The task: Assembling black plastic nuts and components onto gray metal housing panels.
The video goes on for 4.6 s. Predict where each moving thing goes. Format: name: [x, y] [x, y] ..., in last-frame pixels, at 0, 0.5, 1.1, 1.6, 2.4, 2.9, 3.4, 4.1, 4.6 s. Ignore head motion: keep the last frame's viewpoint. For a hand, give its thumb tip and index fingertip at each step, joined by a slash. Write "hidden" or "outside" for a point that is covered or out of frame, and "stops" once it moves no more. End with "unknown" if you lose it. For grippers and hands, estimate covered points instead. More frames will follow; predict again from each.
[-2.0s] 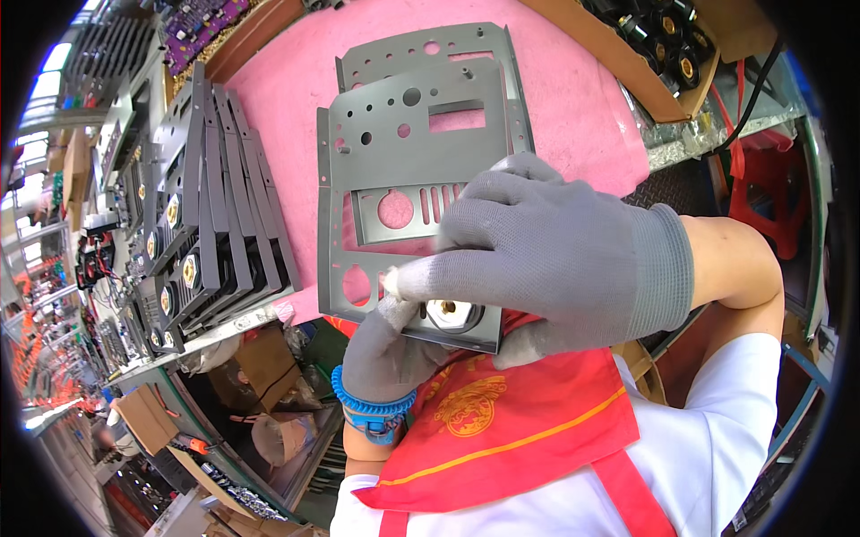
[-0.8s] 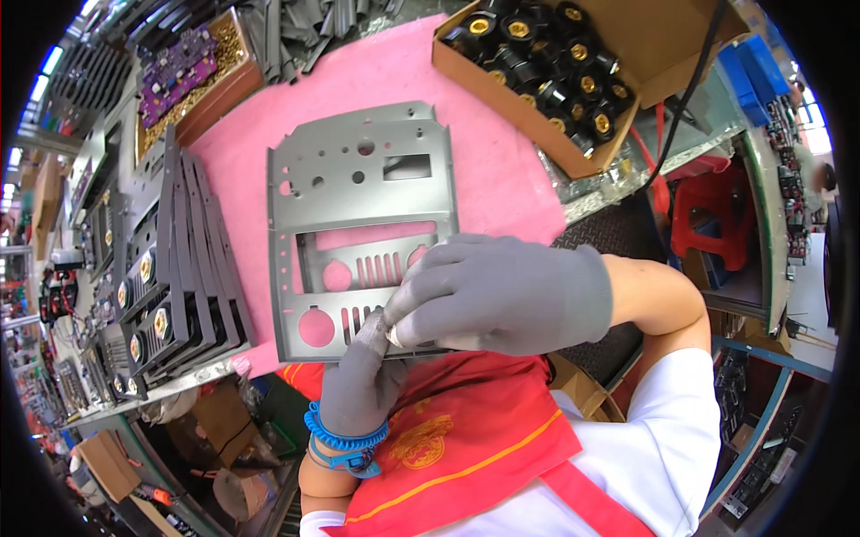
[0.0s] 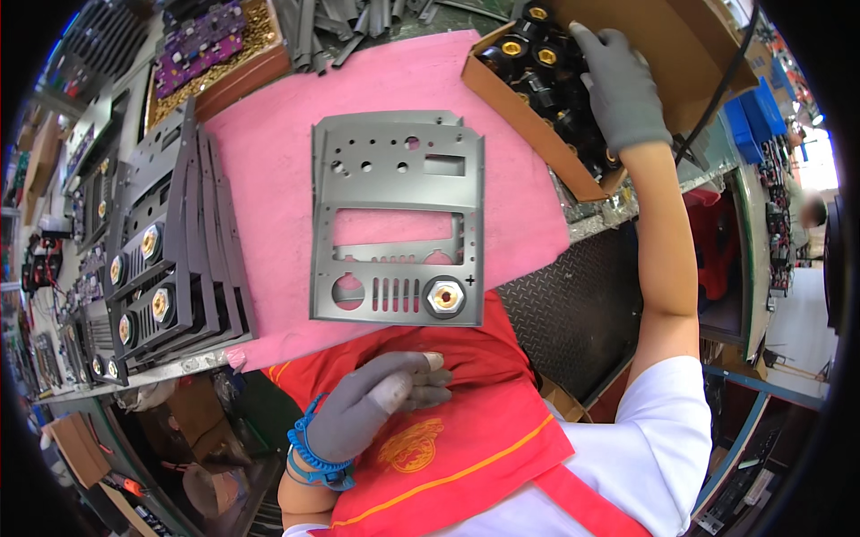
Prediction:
gray metal housing panel: [399, 222] [399, 222] [399, 222] [399, 222] [399, 222] [399, 222] [406, 254] [394, 240] [384, 243]
black connector with brass core: hidden [398, 336] [375, 340] [378, 338] [368, 351] [375, 358] [396, 343] hidden hidden
black ring with silver hex nut: hidden hidden [398, 336] [393, 341] [386, 350] [402, 325] [399, 297] [379, 339] [379, 337]
left hand: [398, 380]/[430, 360] [405, 366]/[397, 329] [395, 387]/[343, 355] [384, 354]/[380, 329] [348, 366]/[361, 340] [352, 379]/[379, 359] [356, 365]/[399, 336] [352, 355]/[405, 322] [350, 351]/[401, 322]
right hand: [595, 68]/[574, 21] [428, 416]/[347, 250] [394, 367]/[379, 297] [418, 423]/[397, 447] [400, 397]/[397, 346] [391, 356]/[394, 332] [413, 320]/[413, 295] [417, 362]/[386, 338] [418, 350]/[391, 333]

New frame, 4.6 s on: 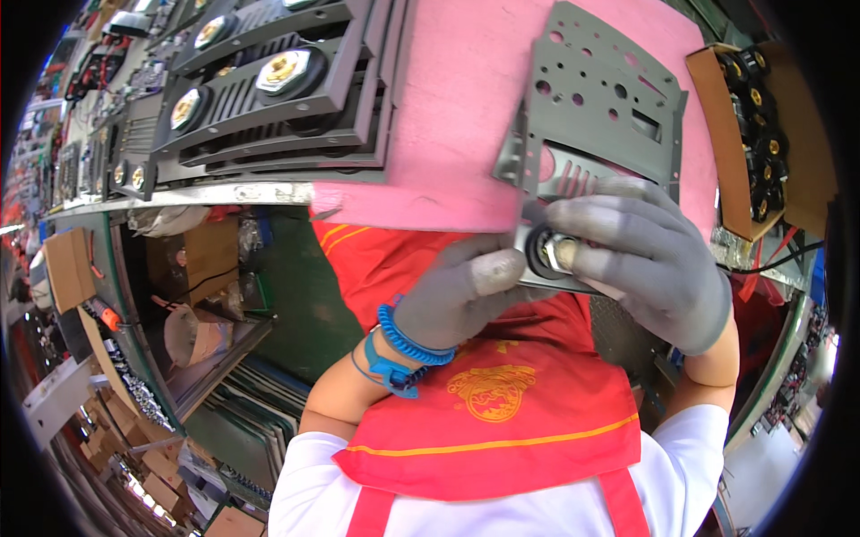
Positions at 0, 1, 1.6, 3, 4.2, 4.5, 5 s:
gray metal housing panel: [598, 154] [595, 164] [590, 163] [286, 1] [270, 2] stops
black connector with brass core: hidden hidden [558, 256] [176, 81] hidden hidden hidden
black ring with silver hex nut: [551, 251] [562, 252] [551, 253] [153, 97] [162, 81] stops
black connector with brass core: hidden hidden hidden hidden [738, 113] [637, 253] [539, 250]
left hand: [513, 251]/[561, 245] [527, 265]/[565, 248] [518, 259]/[557, 246] [156, 67]/[181, 47] [560, 271]/[584, 254] [578, 257]/[613, 228] [528, 298]/[519, 247]
right hand: [584, 286]/[575, 253] [582, 294]/[593, 254] [581, 300]/[607, 255] [198, 110]/[206, 46] [738, 136]/[758, 102] [658, 271]/[634, 186] [571, 283]/[584, 232]

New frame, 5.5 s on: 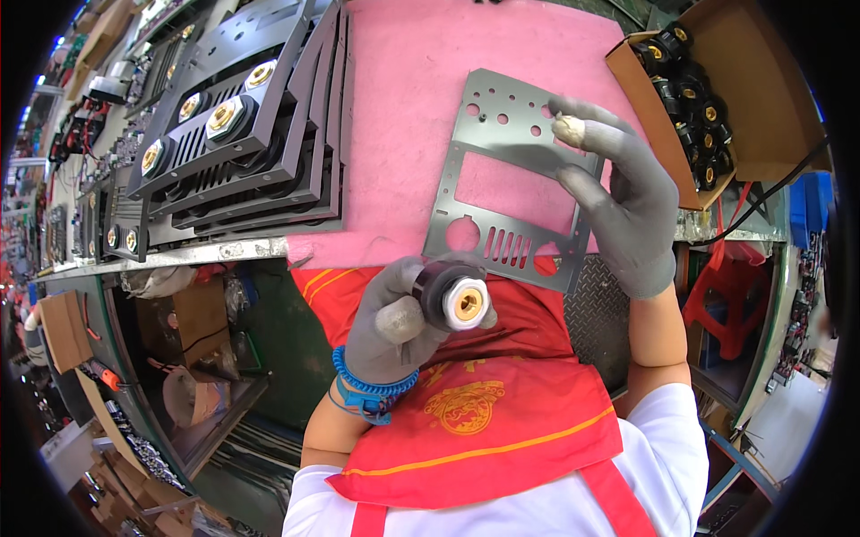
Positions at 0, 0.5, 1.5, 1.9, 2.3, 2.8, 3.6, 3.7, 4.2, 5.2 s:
gray metal housing panel: [517, 177] [517, 177] [518, 206] [516, 207] [517, 205] [518, 204] [521, 202] [522, 202] [526, 197] [520, 163]
black connector with brass core: [443, 293] [446, 278] [485, 292] [487, 289] hidden hidden [497, 288] [495, 288] [486, 268] [462, 216]
black ring with silver hex nut: [465, 302] [472, 281] [517, 254] [517, 256] [479, 280] [486, 284] [486, 281] [482, 276] [475, 254] [461, 216]
left hand: [400, 308]/[462, 261] [408, 290]/[461, 259] [443, 289]/[491, 274] [428, 272]/[494, 271] unknown
right hand: [549, 200]/[542, 165] [490, 318]/[497, 280] [519, 282]/[529, 256] [523, 282]/[529, 253] [520, 308]/[504, 286] [513, 311]/[496, 281] [509, 344]/[543, 289] [518, 345]/[560, 293] [506, 306]/[473, 288] [566, 280]/[561, 180]

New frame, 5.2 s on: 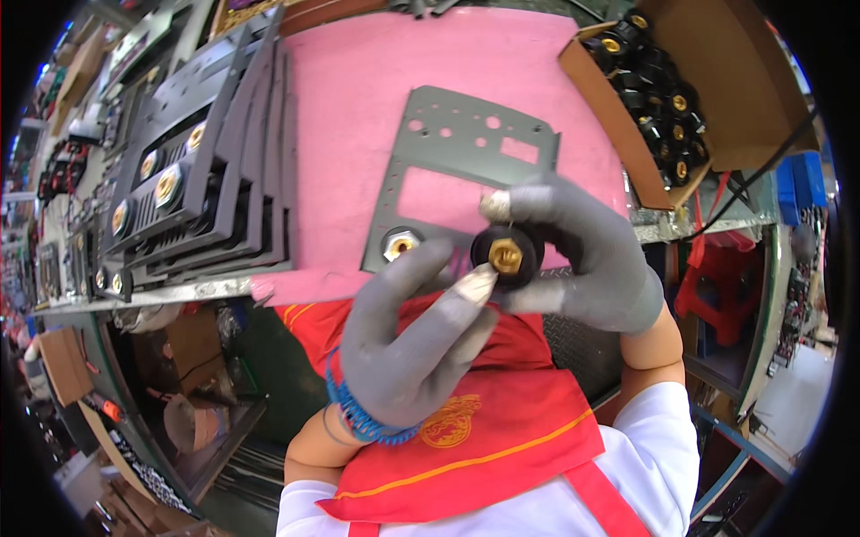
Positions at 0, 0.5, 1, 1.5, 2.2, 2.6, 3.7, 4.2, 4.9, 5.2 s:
gray metal housing panel: [464, 181] [464, 181] [464, 181] [464, 181] [464, 181] [477, 225] [468, 224] [463, 217] [465, 215] [467, 221]
black connector with brass core: [400, 247] [400, 247] [400, 247] [400, 247] [400, 247] [407, 265] stops
black ring with silver hex nut: [400, 246] [400, 246] [400, 246] [400, 246] [400, 246] [406, 265] stops
black connector with brass core: [507, 255] [426, 292] [425, 335] [406, 319] [471, 304] [497, 313] hidden hidden hidden [513, 295]
black ring with silver hex nut: hidden [449, 288] [432, 350] [427, 329] [503, 182] [491, 243] [503, 297] [494, 296] [499, 296] [509, 294]
left hand: [469, 312]/[469, 274] [419, 332]/[421, 302] [391, 344]/[418, 323] [353, 337]/[418, 293] [442, 306]/[469, 300] [476, 322]/[498, 297] [470, 269]/[495, 277] [474, 273]/[491, 284] [484, 282]/[489, 277] [487, 286]/[490, 275]
right hand: [511, 306]/[496, 204] [449, 327]/[434, 278] [465, 323]/[436, 318] [469, 311]/[469, 281] [506, 218]/[516, 198] [497, 274]/[503, 245] [525, 319]/[520, 298] [507, 320]/[512, 289] [523, 320]/[515, 302] [542, 307]/[532, 266]

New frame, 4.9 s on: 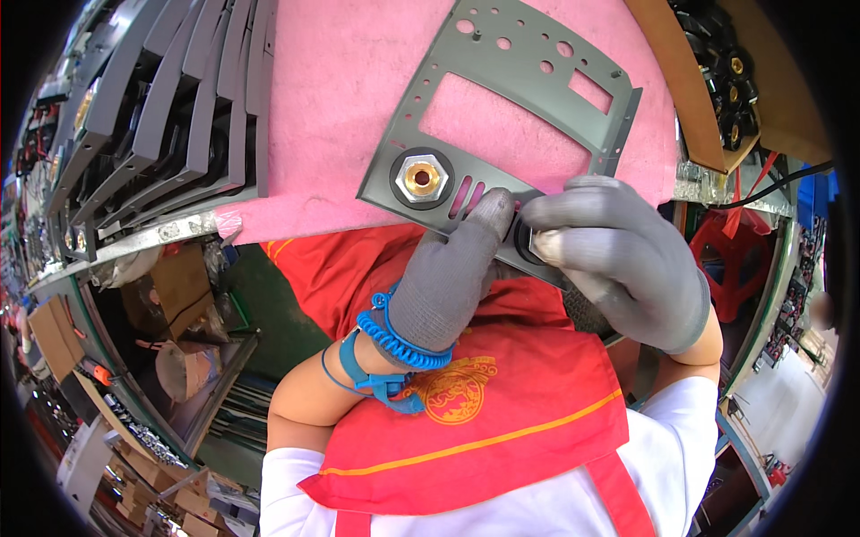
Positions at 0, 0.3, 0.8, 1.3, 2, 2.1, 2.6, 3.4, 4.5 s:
gray metal housing panel: [503, 128] [507, 136] [503, 25] hidden [91, 28] [88, 32] [97, 29] [138, 7] [138, 7]
gray metal housing panel: hidden hidden hidden hidden hidden hidden hidden [777, 134] [796, 132]
bunch of gray metal panels: hidden hidden hidden hidden hidden hidden hidden [766, 137] [791, 141]
black connector with brass core: [422, 177] [420, 180] [388, 131] hidden hidden hidden hidden hidden hidden
black ring with silver hex nut: [422, 177] [421, 179] [385, 138] hidden [39, 118] hidden [47, 111] hidden hidden
black connector with brass core: hidden [547, 239] [630, 246] hidden hidden hidden hidden hidden hidden
black ring with silver hex nut: [535, 240] [543, 237] [622, 247] hidden hidden hidden hidden hidden hidden
left hand: [513, 219]/[517, 213] [517, 225]/[518, 210] [559, 249]/[580, 169] [46, 216]/[31, 195] [57, 183]/[50, 162] [61, 193]/[54, 170] [54, 197]/[53, 184] [640, 161]/[673, 130] [572, 199]/[586, 182]
right hand: [561, 274]/[558, 252] [592, 263]/[593, 209] [543, 324]/[580, 128] unknown

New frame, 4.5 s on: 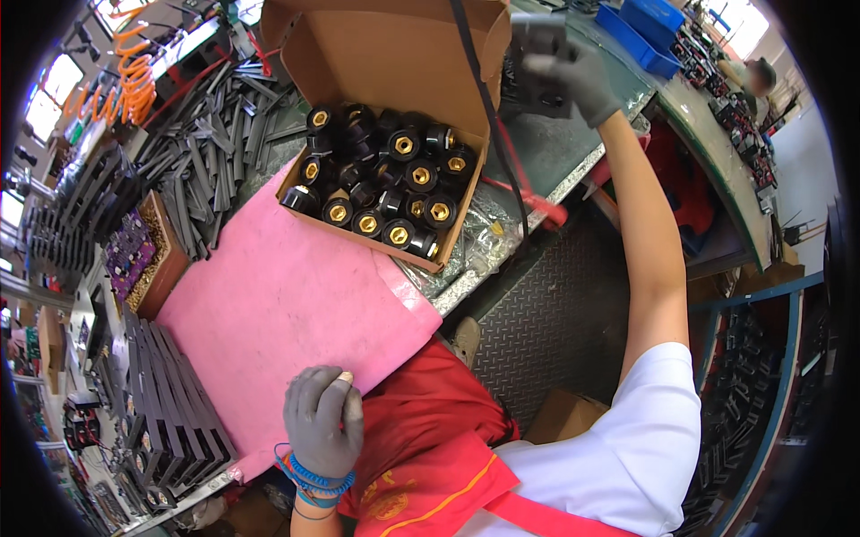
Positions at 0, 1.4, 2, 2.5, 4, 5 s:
gray metal housing panel: [535, 64] [284, 317] [277, 372] stops
bunch of gray metal panels: [535, 83] [263, 344] [233, 388] stops
black connector with brass core: hidden hidden hidden [440, 197] [282, 477] [321, 471]
left hand: [352, 392]/[346, 381] [347, 441]/[339, 431] [266, 452]/[240, 424] [285, 458]/[255, 436] [284, 479]/[292, 461] [304, 482]/[320, 462]
right hand: [533, 60]/[533, 47] [443, 400]/[441, 377] [311, 424]/[285, 400] [441, 210]/[430, 164] [320, 531]/outside [297, 447]/[275, 442]

